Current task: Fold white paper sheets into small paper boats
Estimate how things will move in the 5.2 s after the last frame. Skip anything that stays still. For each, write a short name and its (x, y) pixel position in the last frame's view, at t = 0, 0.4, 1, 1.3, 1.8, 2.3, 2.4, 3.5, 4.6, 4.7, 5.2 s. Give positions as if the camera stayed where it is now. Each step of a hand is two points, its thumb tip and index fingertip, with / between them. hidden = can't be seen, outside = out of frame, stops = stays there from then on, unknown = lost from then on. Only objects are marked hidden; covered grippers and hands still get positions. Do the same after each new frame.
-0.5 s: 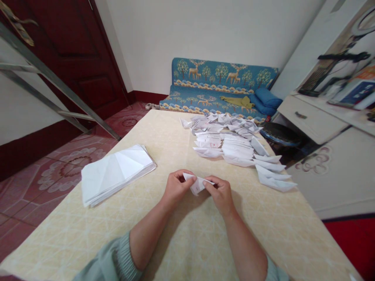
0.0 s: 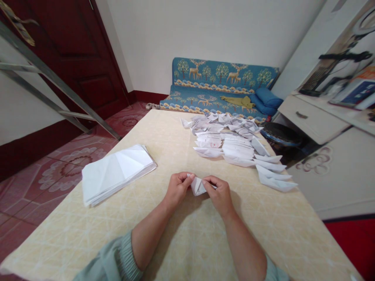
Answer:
white folded paper boat: (198, 186) (194, 182) (198, 174) (199, 172) (200, 172) (199, 174) (199, 174) (198, 177) (198, 177) (198, 178) (202, 177)
left hand: (196, 175)/(197, 183) (187, 168)/(193, 176) (198, 177)/(195, 184) (193, 170)/(192, 183) (196, 176)/(195, 162) (195, 176)/(195, 162) (195, 176)/(195, 162) (199, 179)/(200, 174) (199, 176)/(197, 181) (199, 176)/(197, 181) (199, 177)/(201, 177)
right hand: (205, 181)/(201, 185) (205, 180)/(201, 181) (208, 177)/(205, 176) (209, 176)/(205, 177) (210, 175)/(207, 175) (208, 177)/(203, 176) (208, 176)/(203, 177) (201, 181)/(200, 183) (204, 180)/(201, 185) (205, 178)/(202, 182) (206, 177)/(203, 176)

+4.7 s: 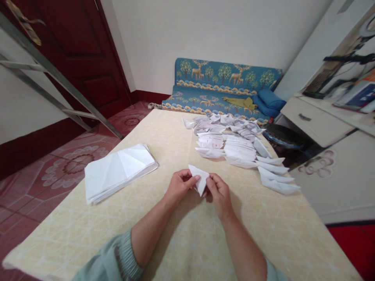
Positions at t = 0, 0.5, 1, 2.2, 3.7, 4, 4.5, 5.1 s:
white folded paper boat: (200, 178) (204, 178) (202, 180) (208, 189) (199, 187) (202, 189) (201, 191) (199, 181)
left hand: (200, 177)/(198, 182) (201, 177)/(203, 177) (200, 180)/(202, 173) (209, 199)/(207, 177) (203, 188)/(198, 186) (206, 189)/(202, 186) (201, 179)/(196, 190) (197, 176)/(196, 180)
right hand: (207, 179)/(203, 183) (208, 177)/(204, 176) (206, 179)/(202, 175) (209, 184)/(210, 177) (199, 185)/(203, 192) (205, 181)/(205, 192) (207, 178)/(208, 193) (204, 183)/(206, 193)

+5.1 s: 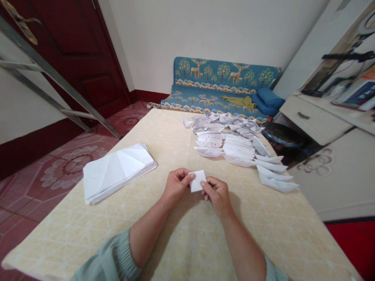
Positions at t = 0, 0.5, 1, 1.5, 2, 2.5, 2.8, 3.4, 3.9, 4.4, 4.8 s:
left hand: (196, 174)/(195, 179) (198, 176)/(196, 175) (195, 172)/(192, 181) (190, 171)/(193, 174) (196, 175)/(196, 168) (201, 179)/(201, 170) (204, 182)/(205, 174) (199, 178)/(200, 181) (195, 176)/(197, 176) (197, 182)/(201, 181) (196, 182)/(198, 182)
right hand: (203, 182)/(205, 192) (200, 182)/(203, 193) (198, 184)/(200, 193) (199, 183)/(202, 192) (203, 179)/(202, 176) (203, 178)/(203, 175) (205, 177)/(204, 178) (211, 175)/(206, 178) (204, 180)/(203, 177) (203, 182)/(200, 181) (202, 183)/(198, 182)

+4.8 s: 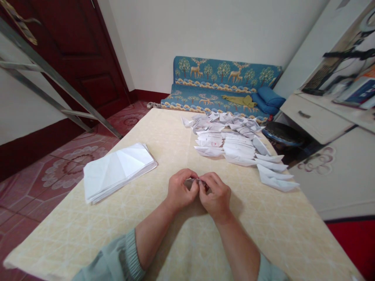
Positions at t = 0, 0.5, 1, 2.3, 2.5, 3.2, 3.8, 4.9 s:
left hand: (196, 182)/(199, 181) (190, 180)/(194, 179) (193, 177)/(197, 176) (188, 177)/(190, 174) (185, 175)/(187, 172) (190, 174)/(191, 172) (188, 176)/(192, 173) (194, 185)/(202, 182)
right hand: (203, 183)/(199, 181) (209, 182)/(204, 180) (201, 180)/(199, 178) (209, 182)/(206, 181) (211, 180)/(209, 176) (208, 178)/(205, 176) (202, 184)/(203, 168) (207, 183)/(202, 179)

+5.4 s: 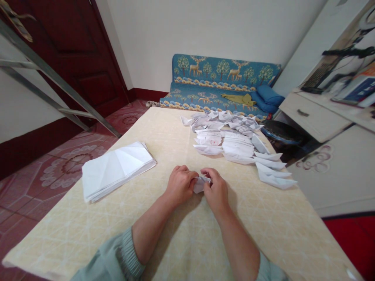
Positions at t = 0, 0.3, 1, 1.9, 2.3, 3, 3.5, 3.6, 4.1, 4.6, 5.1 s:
white folded paper boat: (200, 183) (198, 183) (199, 179) (201, 178) (203, 182) (200, 179) (199, 180) (200, 180) (201, 179) (202, 176) (204, 176)
left hand: (195, 180)/(199, 180) (194, 180)/(197, 175) (201, 191)/(195, 158) (202, 193)/(199, 164) (198, 195)/(204, 187) (196, 184)/(199, 184) (195, 181)/(193, 181) (196, 182)/(192, 179) (199, 183)/(195, 180) (203, 184)/(199, 181) (197, 175)/(194, 175)
right hand: (209, 184)/(201, 172) (206, 183)/(200, 180) (206, 180)/(205, 183) (207, 182)/(205, 182) (207, 185)/(205, 183) (209, 187)/(201, 179) (200, 184)/(202, 181) (201, 182)/(204, 180) (205, 179)/(211, 173) (204, 177)/(205, 178) (216, 171)/(213, 182)

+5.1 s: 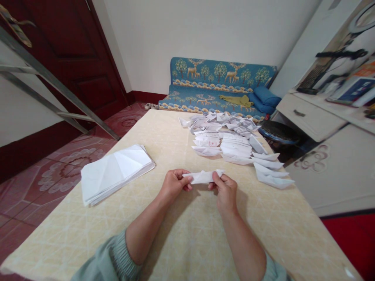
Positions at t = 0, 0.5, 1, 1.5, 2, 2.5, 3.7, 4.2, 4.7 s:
white folded paper boat: (203, 177) (206, 178) (206, 178) (206, 178) (205, 178) (202, 172) (195, 177) stops
left hand: (195, 176)/(193, 177) (195, 176)/(195, 179) (196, 176)/(196, 180) (195, 176)/(195, 179) (193, 176)/(193, 179) (193, 174)/(191, 172) (186, 168)/(186, 168) (183, 166)/(188, 175) (183, 166)/(187, 169)
right hand: (214, 172)/(212, 183) (216, 173)/(214, 177) (217, 174)/(215, 178) (216, 174)/(213, 179) (213, 174)/(211, 178) (208, 175)/(208, 177) (198, 182)/(198, 188) (199, 180)/(196, 185) (198, 186)/(198, 191)

